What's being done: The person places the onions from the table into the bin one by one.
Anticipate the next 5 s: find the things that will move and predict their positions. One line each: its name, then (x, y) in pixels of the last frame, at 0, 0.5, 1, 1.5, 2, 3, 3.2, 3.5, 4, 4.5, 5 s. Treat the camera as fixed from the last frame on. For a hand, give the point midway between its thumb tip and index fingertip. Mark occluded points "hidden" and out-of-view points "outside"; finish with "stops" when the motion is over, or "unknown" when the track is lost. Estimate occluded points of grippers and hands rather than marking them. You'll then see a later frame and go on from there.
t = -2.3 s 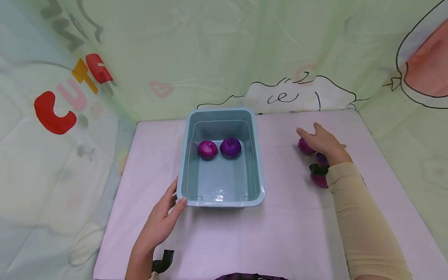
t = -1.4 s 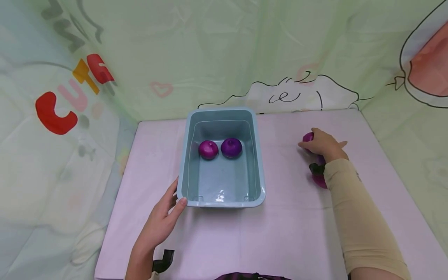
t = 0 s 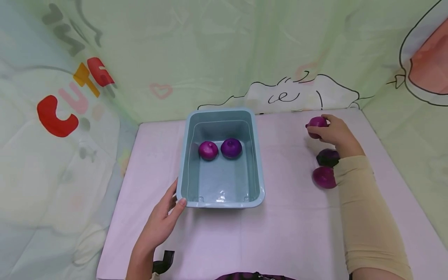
magenta onion: (317, 127) (311, 115) (300, 105) (281, 98) (248, 100) (204, 143) (201, 151) (202, 161) (201, 166) hidden hidden
right hand: (326, 121) (319, 109) (309, 98) (290, 91) (255, 95) (209, 143) (208, 152) (209, 165) (212, 171) stops

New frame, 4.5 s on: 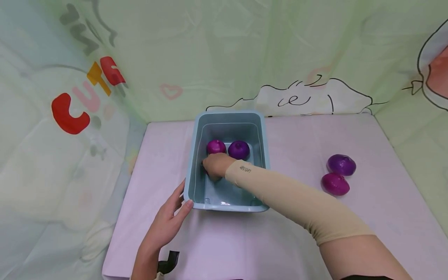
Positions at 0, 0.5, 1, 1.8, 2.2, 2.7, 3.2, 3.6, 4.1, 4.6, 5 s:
right hand: (223, 174) (222, 173) (223, 172) (222, 166) (221, 160) (228, 151) (247, 141) (269, 133) (291, 127) (313, 127) (331, 130)

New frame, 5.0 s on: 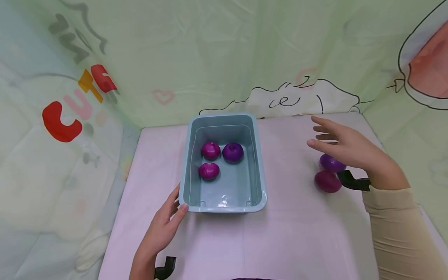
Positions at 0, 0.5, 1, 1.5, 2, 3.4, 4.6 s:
purple and white onion: (333, 163) (333, 163) (333, 163) (333, 163) (333, 163) (329, 161) (328, 138)
right hand: (320, 129) (336, 131) (343, 134) (345, 140) (344, 148) (338, 158) (336, 131)

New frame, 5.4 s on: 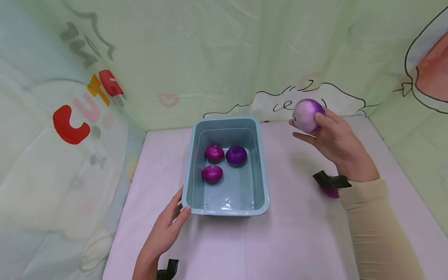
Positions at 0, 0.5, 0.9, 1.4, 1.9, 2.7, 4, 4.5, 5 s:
purple and white onion: (309, 116) (278, 114) (240, 122) (221, 137) (216, 147) (220, 163) (229, 171) (229, 172) hidden
right hand: (316, 111) (285, 110) (248, 119) (227, 134) (222, 144) (225, 162) (235, 174) (238, 177) (238, 176)

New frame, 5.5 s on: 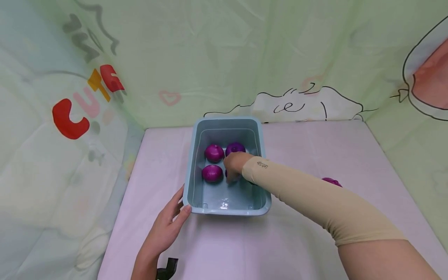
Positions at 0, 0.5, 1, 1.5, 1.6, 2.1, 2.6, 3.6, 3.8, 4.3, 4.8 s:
right hand: (240, 177) (241, 178) (240, 176) (240, 176) (239, 176) (237, 171) (230, 165) (240, 133) (253, 128) (280, 123) (305, 116)

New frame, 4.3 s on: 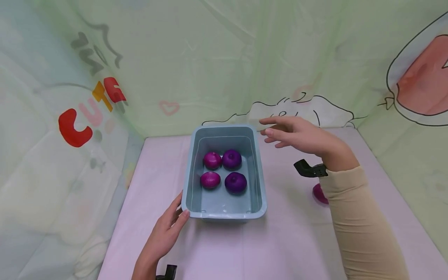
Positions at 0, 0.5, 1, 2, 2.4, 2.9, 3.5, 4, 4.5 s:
right hand: (273, 128) (296, 122) (309, 129) (324, 150) (327, 162) (337, 170) (337, 184) (331, 189) (327, 189)

